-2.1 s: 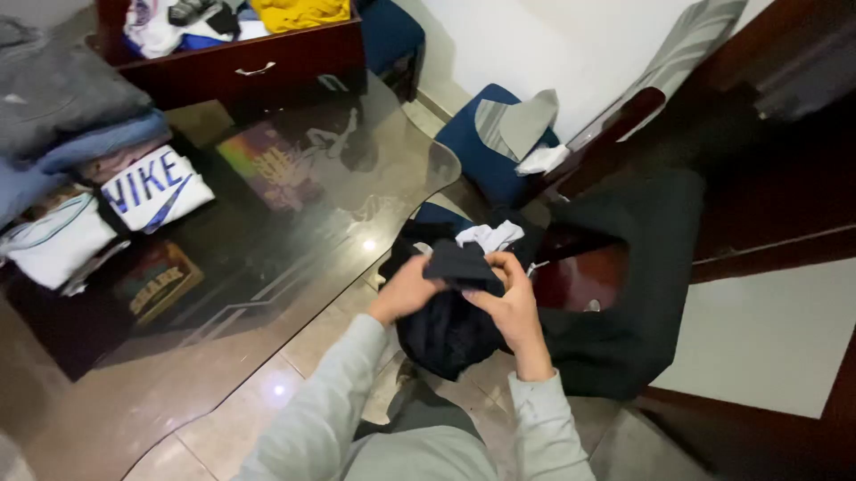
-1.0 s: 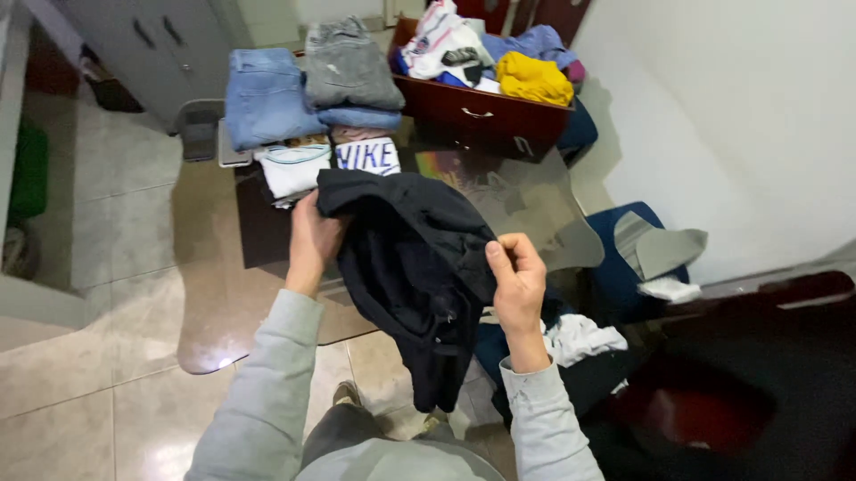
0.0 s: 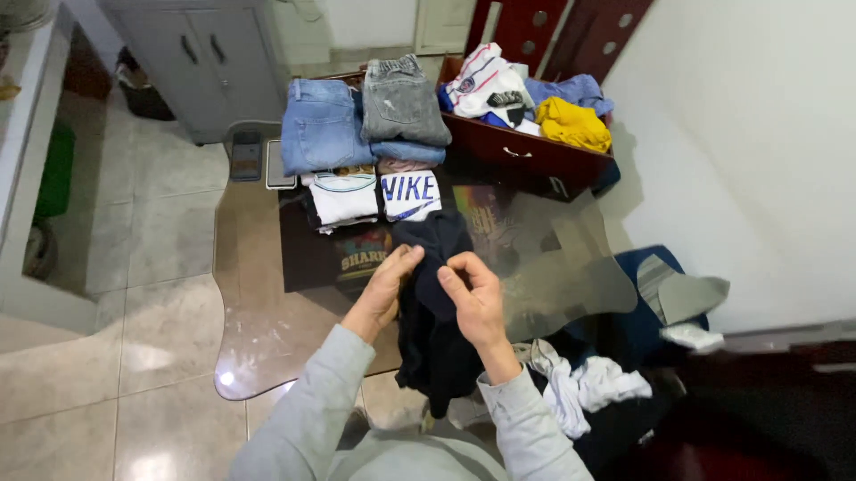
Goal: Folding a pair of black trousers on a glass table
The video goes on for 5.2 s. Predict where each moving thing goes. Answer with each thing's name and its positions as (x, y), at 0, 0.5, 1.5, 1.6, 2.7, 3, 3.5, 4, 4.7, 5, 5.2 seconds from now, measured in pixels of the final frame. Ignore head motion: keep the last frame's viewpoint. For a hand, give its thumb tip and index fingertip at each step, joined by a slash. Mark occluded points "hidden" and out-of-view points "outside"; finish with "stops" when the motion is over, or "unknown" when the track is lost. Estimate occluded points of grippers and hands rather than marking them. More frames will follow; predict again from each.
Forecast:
black trousers: (431, 307) (414, 283) (362, 286) (370, 286) (395, 281) (391, 274) (404, 271) (407, 278) (394, 276) stops
left hand: (421, 251)/(422, 253) (388, 261)/(384, 232) (245, 303)/(243, 277) (244, 300)/(240, 276) (255, 271)/(239, 278) (261, 259)/(251, 256) (274, 253)/(268, 263) (312, 307)/(288, 298) (239, 306)/(238, 312) (285, 274)/(262, 273) (303, 292)/(289, 289)
right hand: (443, 267)/(444, 273) (431, 316)/(460, 254) (506, 257)/(527, 249) (511, 254)/(534, 246) (519, 240)/(534, 243) (507, 237)/(509, 218) (457, 282)/(464, 259) (454, 285)/(464, 252) (442, 277)/(455, 253) (438, 283)/(451, 251) (430, 295)/(433, 258)

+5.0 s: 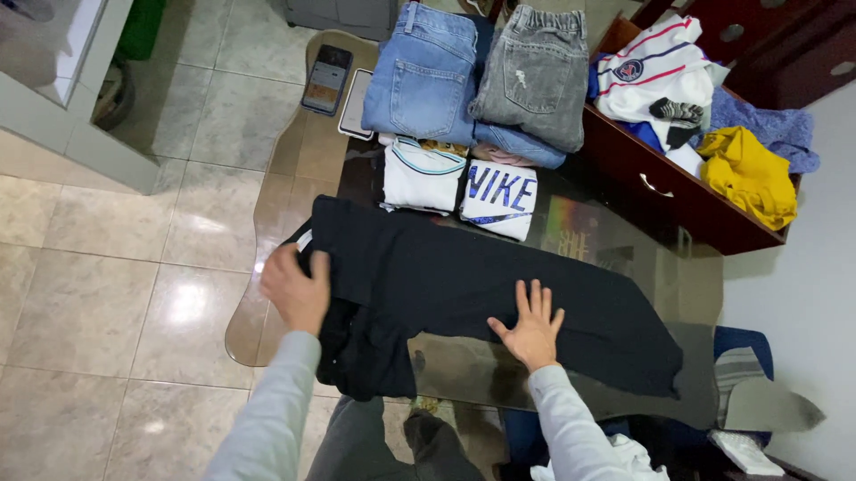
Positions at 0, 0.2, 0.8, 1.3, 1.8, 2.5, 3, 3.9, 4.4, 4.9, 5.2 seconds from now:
left hand: (321, 254)/(295, 246) (335, 274)/(322, 264) (438, 297)/(446, 273) (415, 287)/(401, 254) (414, 286)/(400, 253) (412, 286)/(399, 254) (414, 287)/(401, 252) (421, 327)/(415, 288) (394, 301)/(389, 271) stops
right hand: (489, 318)/(520, 284) (475, 328)/(495, 285) (450, 298)/(460, 270) (536, 303)/(558, 280) (613, 311)/(638, 299) (652, 302)/(651, 313) (677, 301)/(692, 291) (650, 361)/(667, 360) (659, 362)/(663, 367) (666, 366)/(672, 376) (656, 375)/(666, 362)

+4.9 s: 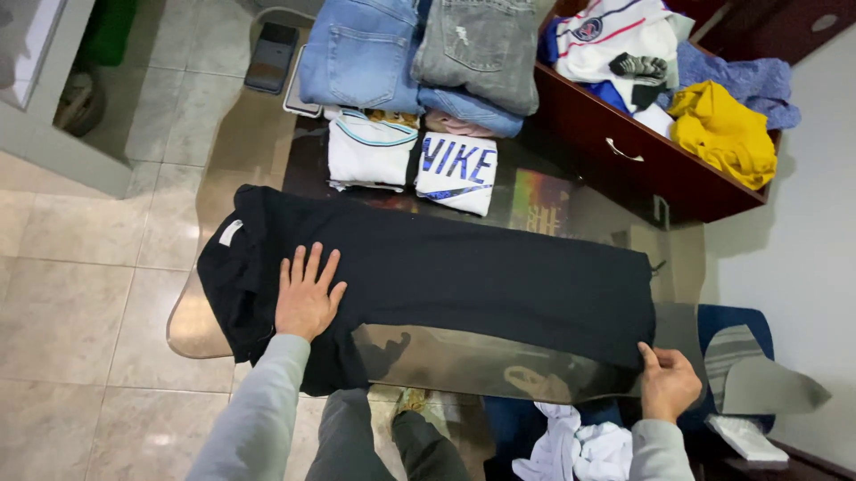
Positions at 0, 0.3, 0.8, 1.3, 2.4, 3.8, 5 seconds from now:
black trousers: (415, 274) (411, 273) (387, 281) (379, 276) (367, 278) (370, 277) (376, 274)
left hand: (344, 285)/(337, 251) (343, 286)/(336, 251) (296, 261)/(302, 246) (237, 283)/(238, 266) (233, 338)/(245, 320) (297, 283)/(311, 263) (301, 247)/(288, 214)
right hand: (645, 344)/(652, 356) (632, 354)/(642, 340) (392, 283)/(408, 258) (388, 284)/(404, 257) (386, 285)/(403, 260) (386, 287)/(407, 257) (429, 262)/(454, 235)

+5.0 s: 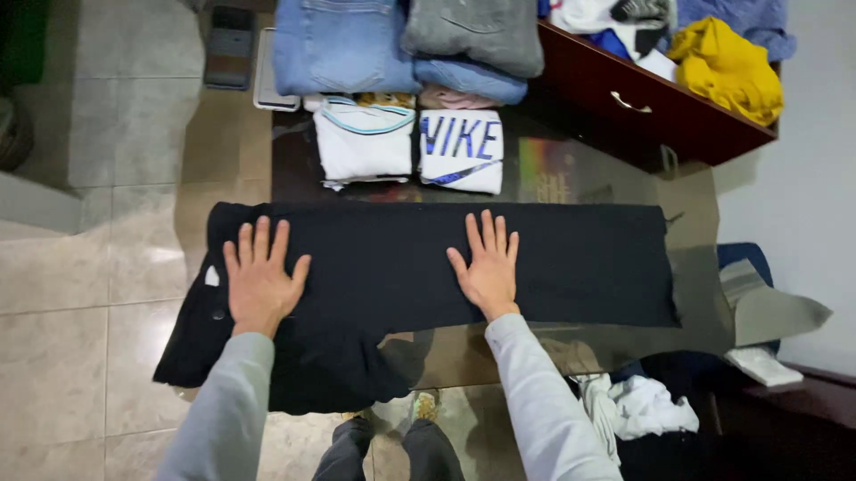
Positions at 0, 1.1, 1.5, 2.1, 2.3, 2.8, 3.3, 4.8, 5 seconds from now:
black trousers: (395, 274) (418, 282) (425, 278) (431, 277) (431, 275) (432, 274) (432, 275) (415, 296) (412, 327)
left hand: (307, 259)/(284, 225) (405, 294)/(401, 262) (418, 285)/(406, 249) (427, 291)/(404, 245) (427, 290)/(404, 246) (424, 285)/(402, 245) (418, 287)/(398, 247) (339, 402)/(320, 401) (328, 404)/(313, 403)
right hand: (449, 251)/(469, 218) (473, 322)/(479, 315) (453, 335)/(453, 326) (460, 316)/(453, 311) (469, 325)/(476, 288) (508, 291)/(517, 261) (539, 290)/(561, 263) (404, 347)/(401, 345) (398, 372)/(408, 353)

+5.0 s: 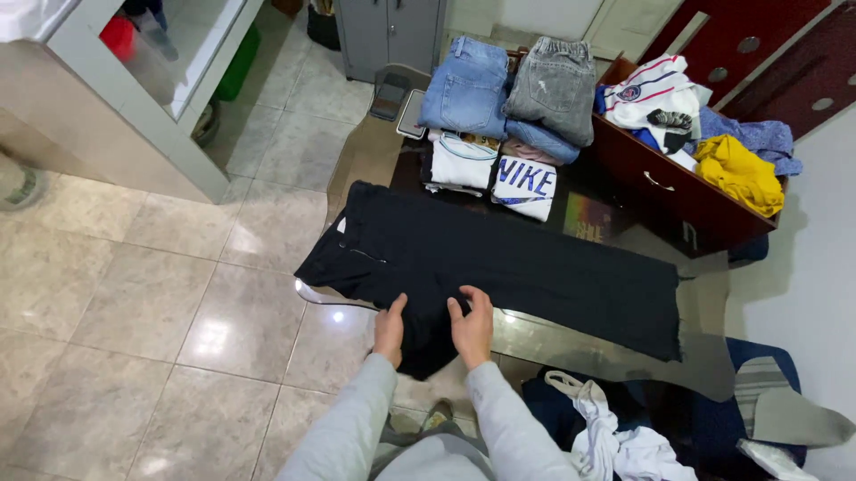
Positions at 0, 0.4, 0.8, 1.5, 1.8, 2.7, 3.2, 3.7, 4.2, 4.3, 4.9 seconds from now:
black trousers: (471, 267) (478, 261) (485, 256) (482, 258) (502, 260) (510, 259) (511, 260) (508, 256) (506, 260) (505, 261) (511, 256)
left hand: (412, 285)/(391, 304) (428, 269)/(422, 277) (405, 290)/(405, 281) (371, 248)/(355, 213) (379, 257)/(370, 227) (384, 238)/(361, 223) (378, 218)/(360, 205) (366, 194)/(353, 192) (377, 194)/(362, 198) (370, 189)/(361, 194) (375, 201)/(353, 210)
right hand: (452, 301)/(461, 292) (424, 328)/(444, 299) (478, 293)/(469, 283) (500, 305)/(497, 280) (553, 301)/(546, 286) (630, 297)/(627, 273) (659, 330)/(672, 332) (682, 292)/(691, 300) (673, 307)/(681, 310) (683, 297)/(689, 299) (665, 295)/(684, 306)

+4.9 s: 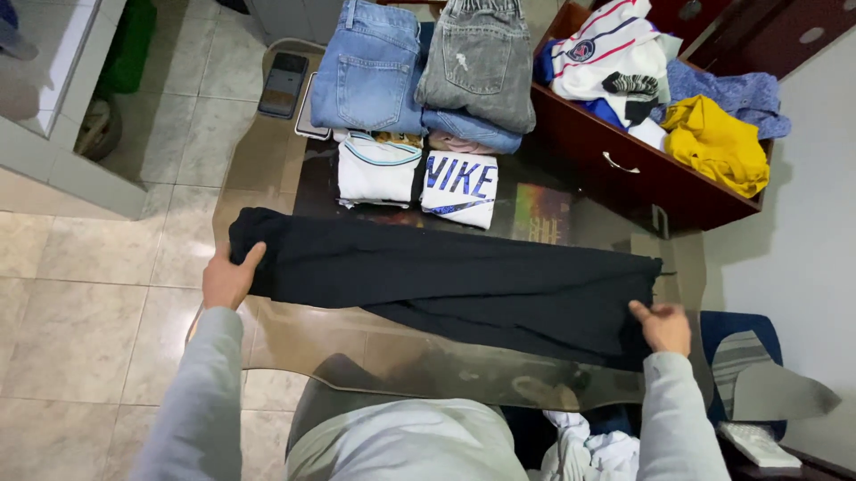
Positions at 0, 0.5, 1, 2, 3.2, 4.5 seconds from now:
black trousers: (448, 285) (445, 292) (434, 298) (426, 312) (415, 319) (410, 313)
left hand: (267, 243)/(244, 254) (243, 238)/(238, 266) (230, 248)/(211, 270) (188, 291)/(187, 285) (201, 258)/(206, 262) (287, 299)/(275, 265)
right hand: (632, 306)/(654, 313) (625, 331)/(636, 333) (649, 323)/(649, 324) (630, 351)/(653, 356) (375, 265)/(384, 264) (344, 312)/(363, 276)

